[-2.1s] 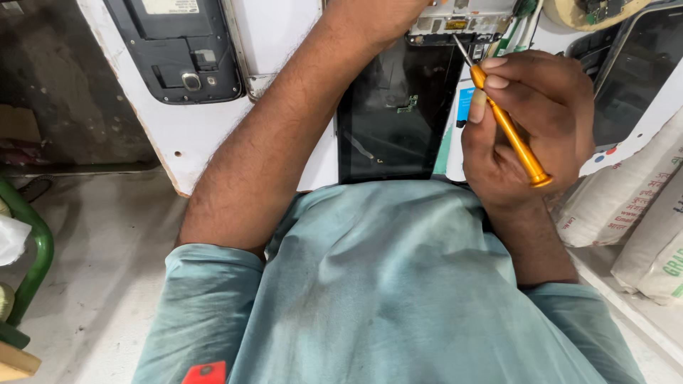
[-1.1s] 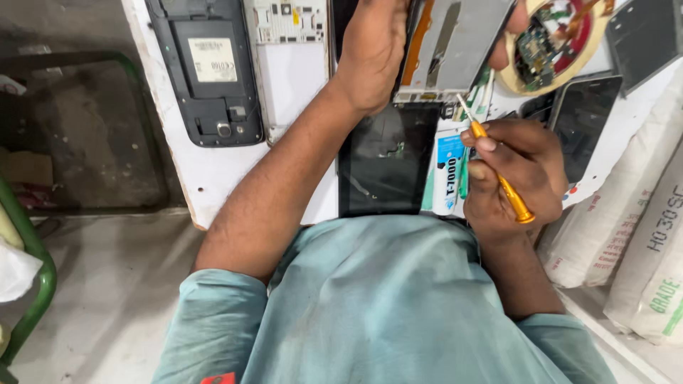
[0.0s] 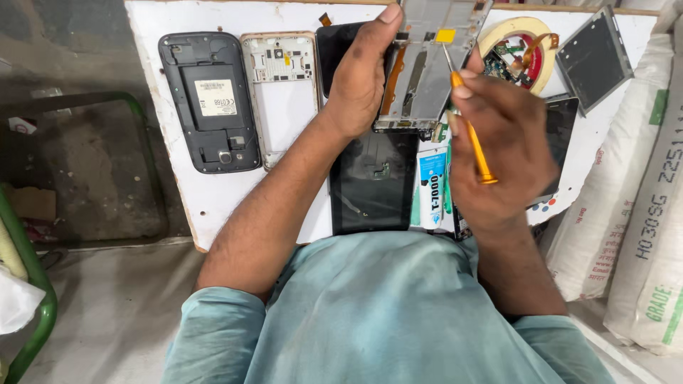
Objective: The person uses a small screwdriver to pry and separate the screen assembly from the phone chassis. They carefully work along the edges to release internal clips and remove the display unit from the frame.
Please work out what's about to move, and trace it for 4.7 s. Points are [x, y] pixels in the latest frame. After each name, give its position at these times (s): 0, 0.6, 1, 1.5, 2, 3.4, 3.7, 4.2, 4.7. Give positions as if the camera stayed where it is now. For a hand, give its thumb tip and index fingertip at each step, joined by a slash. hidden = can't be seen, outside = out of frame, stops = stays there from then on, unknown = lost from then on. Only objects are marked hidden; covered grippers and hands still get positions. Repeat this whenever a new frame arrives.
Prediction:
grey phone chassis with orange flex cable: [432, 55] [455, 57] [417, 78] [367, 101] [359, 70] outside outside outside outside
small orange screwdriver: [467, 117] [471, 104] [435, 122] [451, 169] [515, 152] [678, 13] outside outside outside
small yellow square sticker: [445, 35] [470, 33] [464, 72] hidden hidden hidden hidden hidden hidden
left hand: outside [432, 11]/outside [414, 46]/outside [313, 44]/[404, 69] [298, 9]/[393, 25] outside outside outside outside
right hand: [455, 111]/[462, 93] [464, 101]/[458, 84] [428, 119]/[419, 96] [432, 188]/[447, 154] [495, 160]/[503, 130] outside outside outside outside

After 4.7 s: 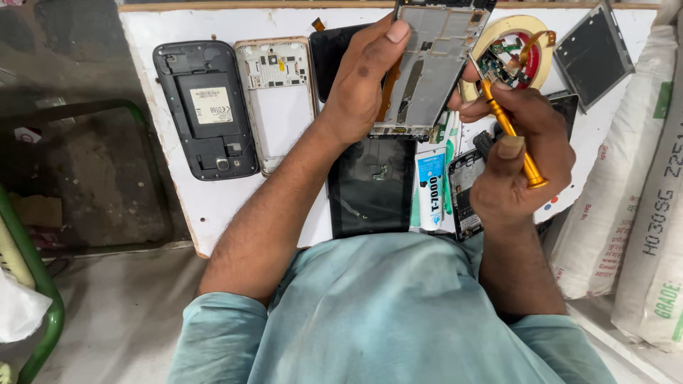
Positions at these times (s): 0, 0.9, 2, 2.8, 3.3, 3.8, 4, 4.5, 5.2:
grey phone chassis with orange flex cable: [431, 64] [476, 56] [403, 41] outside outside outside outside hidden hidden
small orange screwdriver: [504, 123] [599, 150] [483, 172] outside outside outside outside hidden hidden
left hand: [410, 9]/[459, 29] outside outside outside outside outside outside unknown
right hand: [510, 143]/[503, 86] [567, 180]/[555, 135] [420, 179]/[425, 174] [661, 39]/outside outside outside outside unknown

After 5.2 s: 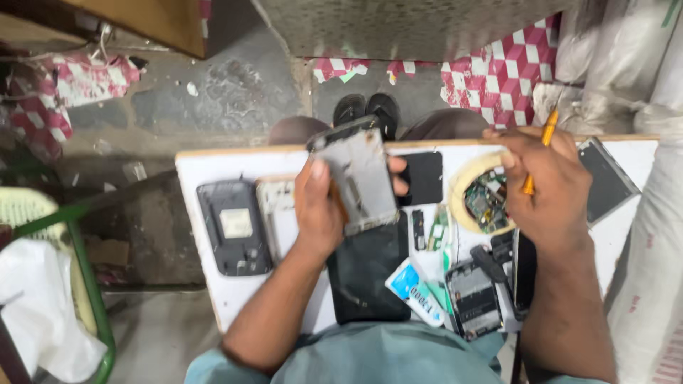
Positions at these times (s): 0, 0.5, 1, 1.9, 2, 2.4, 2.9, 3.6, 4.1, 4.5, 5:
grey phone chassis with orange flex cable: [355, 176] outside outside hidden hidden hidden hidden hidden hidden hidden hidden
small orange screwdriver: [544, 141] [481, 376] hidden hidden hidden hidden hidden hidden hidden hidden hidden
left hand: [320, 160]/[375, 141] outside/[119, 364] outside unknown
right hand: [506, 147]/[503, 142] [404, 350]/[397, 319] outside unknown

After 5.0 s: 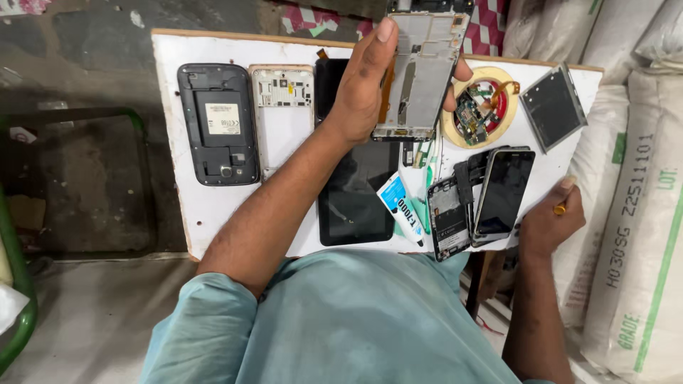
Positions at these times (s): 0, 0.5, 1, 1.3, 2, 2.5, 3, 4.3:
grey phone chassis with orange flex cable: [419, 70] [416, 66] [415, 69] [405, 72] [370, 85] [357, 85] [361, 73] [365, 70]
small orange screwdriver: [560, 209] [561, 209] [561, 212] [555, 212] [593, 233] [437, 194] [414, 158] [455, 179]
left hand: [383, 34]/[447, 48] [373, 15]/[444, 48] [376, 19]/[439, 45] [359, 21]/[426, 48] [325, 32]/[398, 61] [307, 32]/[386, 66] [315, 25]/[385, 42] [325, 16]/[392, 38]
right hand: [571, 174]/[552, 198] [568, 177]/[553, 199] [570, 180]/[553, 197] [564, 182]/[549, 202] [592, 200]/[611, 191] [392, 197]/[400, 189] [374, 173]/[385, 170] [407, 190]/[425, 179]

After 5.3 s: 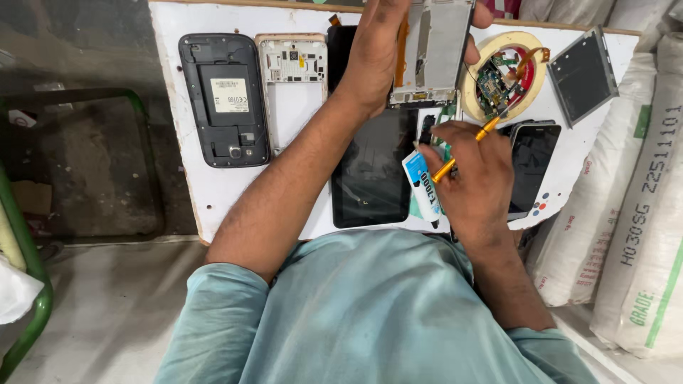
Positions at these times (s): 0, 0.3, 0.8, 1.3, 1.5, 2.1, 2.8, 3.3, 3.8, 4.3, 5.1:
grey phone chassis with orange flex cable: [432, 45] [432, 43] [431, 44] [433, 30] [431, 36] [426, 35] [421, 37] [418, 41] [413, 48] [410, 47] [416, 41]
small orange screwdriver: [480, 135] [466, 120] [474, 131] [551, 141] [558, 140] [539, 137] [490, 136] [478, 129] [470, 134] [471, 128] [473, 119]
narrow black plastic phone module: [427, 129] [429, 131] [445, 139] [462, 149] [470, 157] [448, 129] [408, 110] [405, 109] [400, 112] [401, 111] [405, 105]
left hand: outside/[468, 1] outside outside/[466, 5] outside outside/[462, 2] outside outside outside/[447, 2] outside outside/[437, 4] outside
right hand: [419, 151]/[436, 130] [422, 139]/[431, 123] [422, 139]/[433, 131] [489, 149]/[526, 142] [506, 153]/[537, 147] [467, 136]/[501, 137] [416, 119]/[429, 126] [418, 117]/[425, 124] [418, 123]/[420, 131] [416, 114]/[421, 124] [416, 113]/[423, 116]

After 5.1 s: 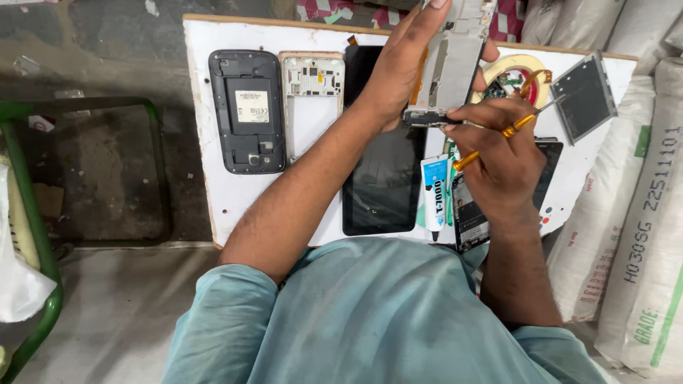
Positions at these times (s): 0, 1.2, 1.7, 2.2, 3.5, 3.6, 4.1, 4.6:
grey phone chassis with orange flex cable: [451, 57] [454, 48] [453, 40] [454, 51] [445, 37] [443, 38] [435, 29] [437, 25]
small orange screwdriver: [506, 133] [510, 140] [511, 143] [505, 129] [504, 148] [500, 154] [554, 183] [535, 189]
narrow black plastic phone module: [431, 118] [439, 115] [439, 111] [428, 117] [454, 140] [453, 142] [438, 141] [438, 141]
left hand: [432, 1]/[474, 15] outside/[490, 19] outside/[490, 14] outside/[487, 26] outside outside outside outside
right hand: [447, 126]/[456, 128] [469, 124]/[486, 96] [454, 130]/[498, 91] [437, 127]/[452, 123] [448, 154]/[467, 140] [446, 158]/[463, 144] [493, 185]/[521, 167] [483, 201]/[504, 178]

